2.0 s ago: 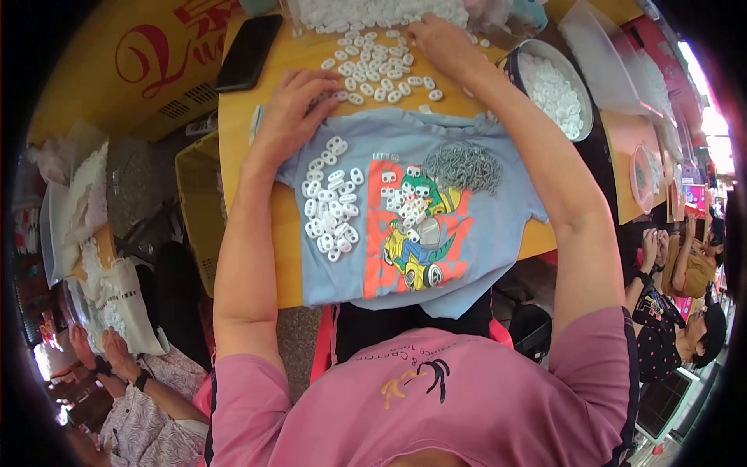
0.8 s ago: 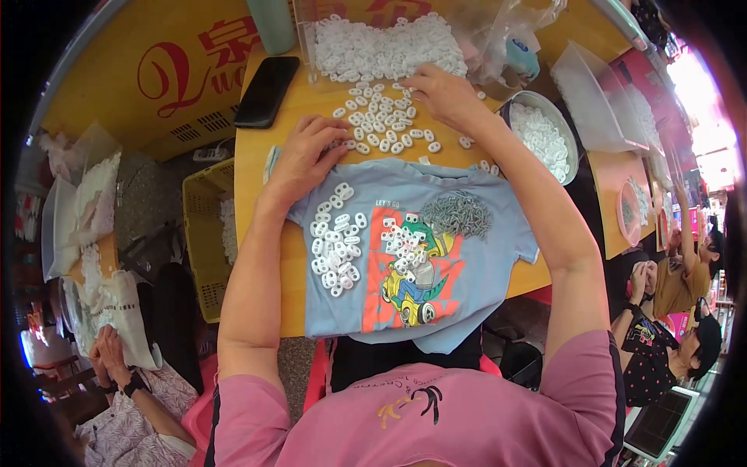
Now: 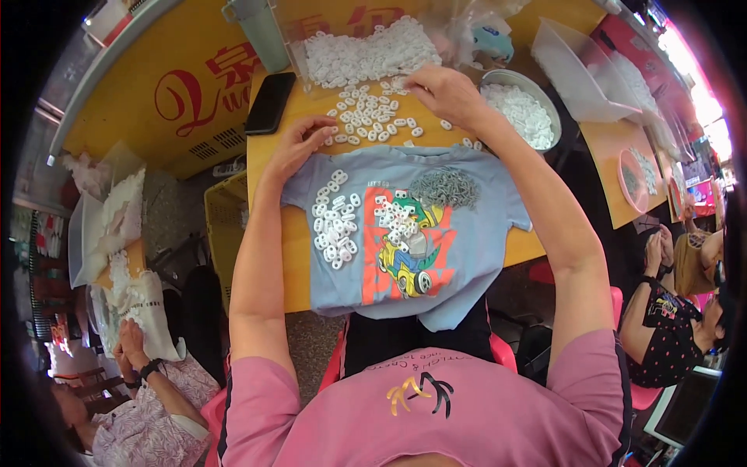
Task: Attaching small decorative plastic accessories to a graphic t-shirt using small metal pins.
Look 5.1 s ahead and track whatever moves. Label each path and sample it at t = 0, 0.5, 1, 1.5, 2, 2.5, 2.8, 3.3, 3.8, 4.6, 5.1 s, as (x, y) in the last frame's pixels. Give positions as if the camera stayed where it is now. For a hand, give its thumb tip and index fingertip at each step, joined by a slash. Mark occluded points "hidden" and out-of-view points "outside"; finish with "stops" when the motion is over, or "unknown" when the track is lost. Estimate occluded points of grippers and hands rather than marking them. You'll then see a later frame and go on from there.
left hand: (329, 125)/(334, 123) (336, 140)/(335, 123) (304, 195)/(292, 176) (290, 202)/(279, 186) (287, 202)/(276, 186) (287, 202)/(278, 185) (282, 203)/(276, 187) (240, 203)/(249, 191) (147, 238)/(156, 234) (181, 250)/(201, 253) (336, 254)/(336, 256)
right hand: (413, 88)/(409, 84) (473, 174)/(468, 166) (512, 189)/(513, 183) (524, 189)/(527, 177) (536, 186)/(536, 177) (545, 175)/(546, 172) (542, 177)/(545, 178) (552, 182)/(548, 185) (573, 158)/(566, 170) (418, 226)/(419, 217) (398, 245)/(404, 232)

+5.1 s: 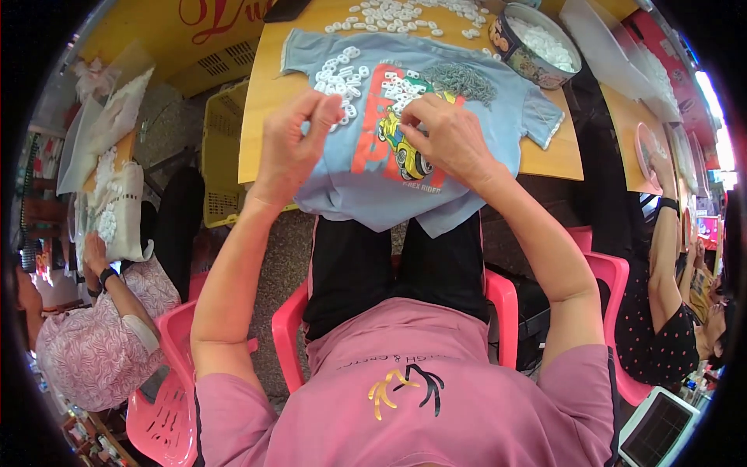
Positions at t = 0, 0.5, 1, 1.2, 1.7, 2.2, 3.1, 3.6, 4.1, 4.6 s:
small white two-hole plastic insert: (400, 113) (407, 128) (418, 151) (419, 150) (420, 145) (423, 149) (430, 145) (430, 143) (429, 139) (426, 133)
left hand: (335, 101)/(334, 112) (393, 130)/(397, 118) (406, 149)/(408, 145) (409, 149)/(409, 148) (415, 148)/(417, 148) (420, 151)/(418, 148) (423, 146)/(425, 141) (423, 143)/(425, 138) (421, 139)/(424, 135) (419, 130)/(422, 130)
right hand: (403, 126)/(412, 116) (421, 128)/(410, 118) (428, 143)/(419, 145) (431, 147)/(423, 152) (432, 149)/(426, 143) (436, 155)/(436, 148) (502, 112)/(506, 109) (499, 108)/(503, 105) stops

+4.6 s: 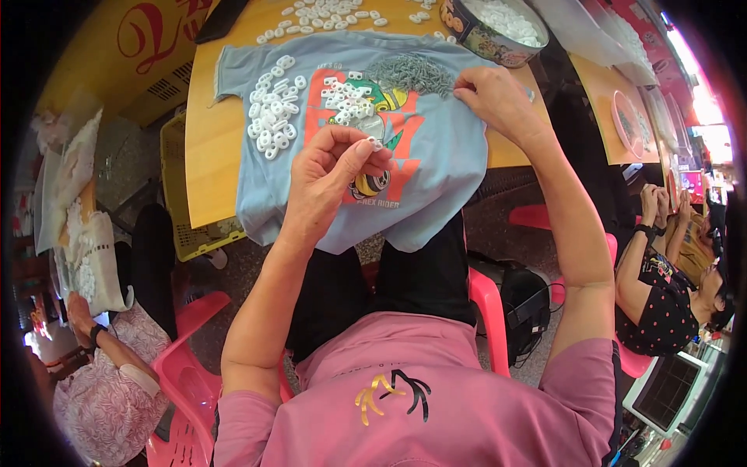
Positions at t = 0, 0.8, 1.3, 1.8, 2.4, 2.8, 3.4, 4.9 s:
small white two-hole plastic insert: (375, 144) (385, 126) (387, 143) (383, 145) (379, 144) (378, 154) (369, 147) (291, 178)
small metal spring pin: hidden (430, 98) (397, 139) (390, 139) (385, 141) (383, 150) (378, 144) hidden
left hand: (366, 143)/(371, 140) (380, 129)/(383, 124) (385, 148)/(384, 145) (380, 149)/(379, 145) (379, 152)/(374, 149) (377, 159)/(374, 160) (363, 151)/(365, 152) (289, 182)/(292, 180)
right hand: (460, 91)/(463, 87) (442, 104)/(430, 95) (409, 133)/(397, 136) (405, 135)/(395, 135) (396, 137)/(390, 137) (388, 150)/(389, 153) (391, 142)/(382, 138) (301, 125)/(308, 112)

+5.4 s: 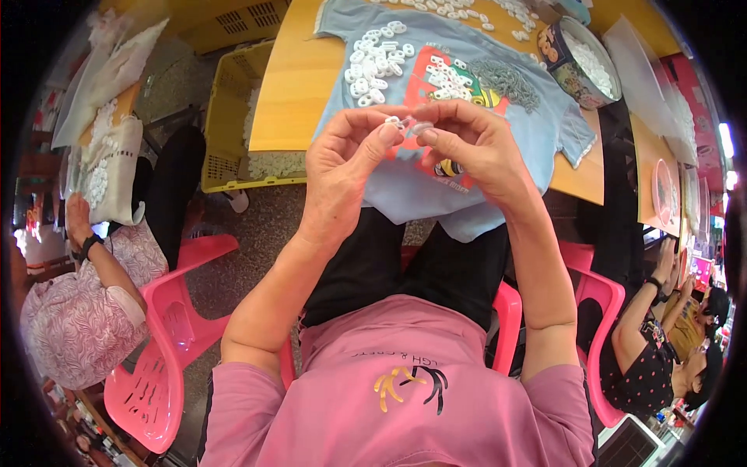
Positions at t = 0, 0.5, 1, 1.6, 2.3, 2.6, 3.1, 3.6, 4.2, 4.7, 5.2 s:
small white two-hole plastic insert: (393, 121) (424, 138) (431, 142) (433, 142) (435, 141) (434, 144) (435, 144) (436, 144) (438, 144) (442, 144) (444, 152)
white oval plastic shell: (420, 127) (448, 133) (459, 136) (455, 138) (454, 136) (458, 136) (456, 137) (456, 137) (454, 140) (451, 141) (451, 150)
left hand: (389, 127)/(388, 121) (422, 142)/(421, 134) (430, 148)/(429, 142) (433, 145)/(432, 144) (435, 145)/(432, 143) (437, 147)/(433, 146) (436, 148)/(434, 148) (438, 149)/(434, 147) (438, 149)/(435, 146) (442, 147)/(439, 150) (444, 160)/(439, 154)
right hand: (425, 129)/(415, 116) (453, 143)/(451, 118) (472, 143)/(457, 119) (470, 141)/(452, 122) (469, 138)/(449, 124) (470, 139)/(456, 122) (467, 142)/(457, 123) (469, 139)/(458, 121) (471, 141)/(450, 125) (460, 150)/(451, 130) (464, 154)/(453, 131)

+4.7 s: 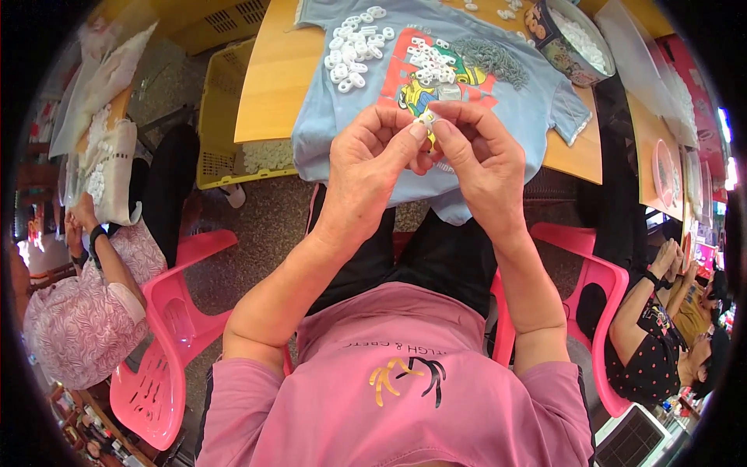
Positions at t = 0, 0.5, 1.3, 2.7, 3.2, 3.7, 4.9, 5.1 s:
white oval plastic shell: (431, 118) (431, 127) (399, 155) hidden hidden hidden hidden hidden
small white two-hole plastic insert: hidden hidden hidden hidden hidden (427, 42) (416, 78) (423, 94)
left hand: (421, 125)/(419, 128) (424, 137)/(420, 133) (407, 169)/(434, 159) (346, 119)/(348, 93) (388, 143)/(397, 122) (386, 141)/(395, 125) (404, 91)/(405, 77) (409, 97)/(412, 85)
right hand: (441, 127)/(431, 107) (444, 130)/(433, 108) (418, 159)/(415, 95) (403, 42)/(406, 37) (420, 42)/(426, 37) (417, 45)/(419, 38) (424, 69)/(414, 60) (432, 82)/(418, 70)

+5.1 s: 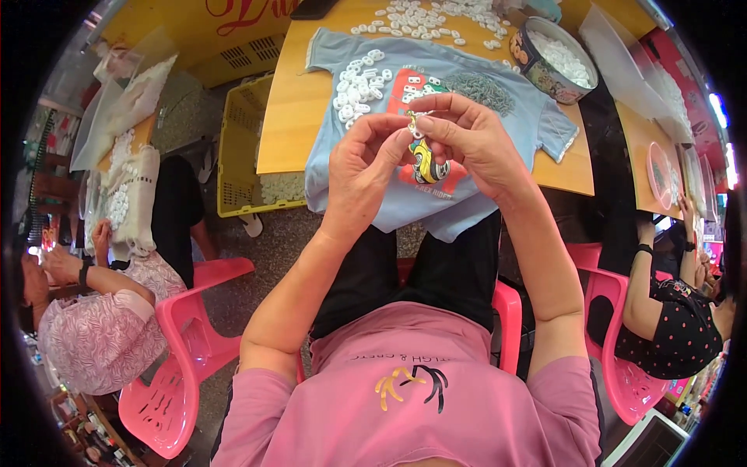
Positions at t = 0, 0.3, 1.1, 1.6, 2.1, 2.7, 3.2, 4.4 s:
small white two-hole plastic insert: (416, 130) (419, 144) (424, 162) (416, 157) (413, 156) (386, 149) (386, 153) (387, 157)
left hand: (403, 133)/(406, 123) (407, 145)/(410, 133) (412, 163)/(411, 159) (408, 161)/(405, 153) (404, 167)/(402, 150) (383, 154)/(386, 147) (384, 158)/(386, 152) (384, 164)/(386, 156)
right hand: (421, 119)/(411, 108) (428, 133)/(413, 123) (430, 153)/(414, 153) (425, 155)/(418, 156) (419, 158)/(415, 159) (407, 143)/(409, 143) (499, 112)/(502, 106) (431, 81)/(433, 72)

